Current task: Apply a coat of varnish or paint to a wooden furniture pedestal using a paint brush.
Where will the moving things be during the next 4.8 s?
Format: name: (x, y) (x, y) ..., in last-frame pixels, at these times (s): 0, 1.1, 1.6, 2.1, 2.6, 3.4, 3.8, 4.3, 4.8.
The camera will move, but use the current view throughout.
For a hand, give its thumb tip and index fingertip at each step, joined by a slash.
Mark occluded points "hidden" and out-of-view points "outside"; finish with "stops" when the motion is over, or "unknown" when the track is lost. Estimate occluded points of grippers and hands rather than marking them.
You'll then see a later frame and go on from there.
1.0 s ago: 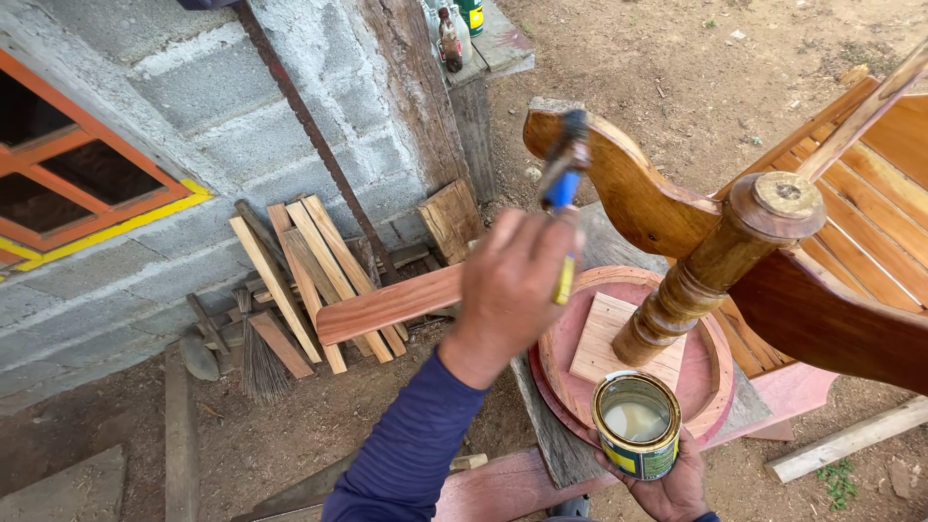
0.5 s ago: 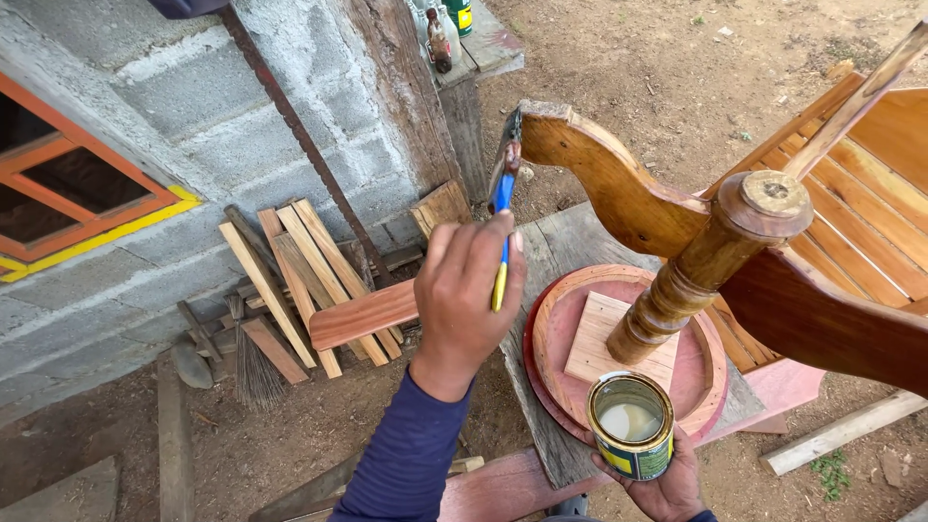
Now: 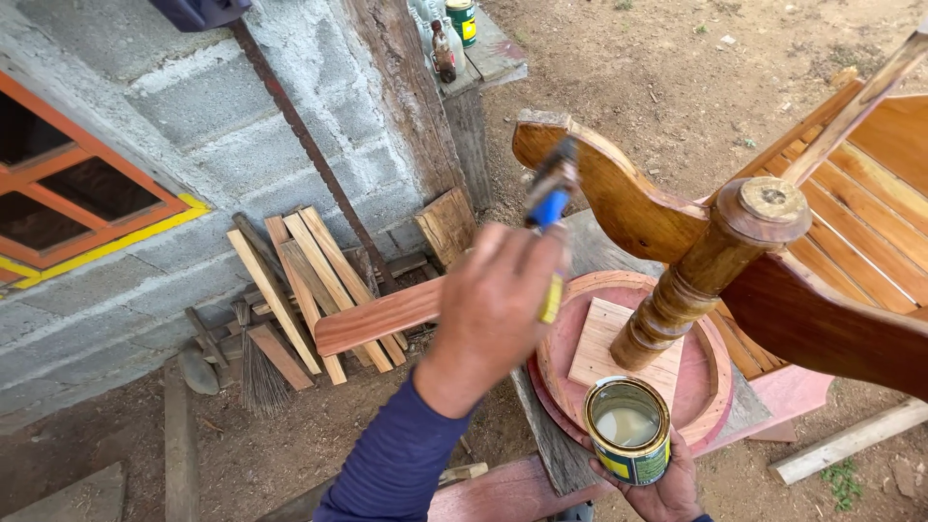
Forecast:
blue-handled paint brush: (550, 207) (618, 264) (568, 239) (603, 262) (533, 205) (555, 230) (533, 209) (573, 213) (485, 87)
left hand: (562, 258)/(559, 242) (620, 313)/(623, 287) (558, 290)/(562, 268) (604, 311)/(604, 285) (555, 258)/(542, 234) (561, 284)/(564, 258) (536, 261)/(537, 238) (582, 266)/(583, 242) (452, 72)/(457, 72)

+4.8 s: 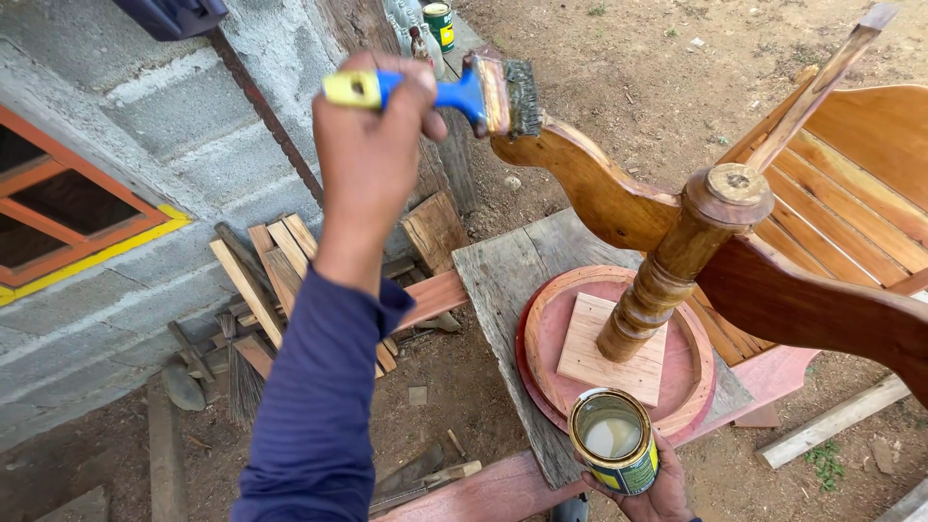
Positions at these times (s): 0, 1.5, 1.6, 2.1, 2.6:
blue-handled paint brush: (457, 94) (526, 233) (527, 218) (555, 207) (562, 209)
left hand: (423, 80)/(428, 80) (547, 286)/(530, 257) (548, 267)/(536, 245) (584, 255)/(581, 226) (595, 262)/(591, 241)

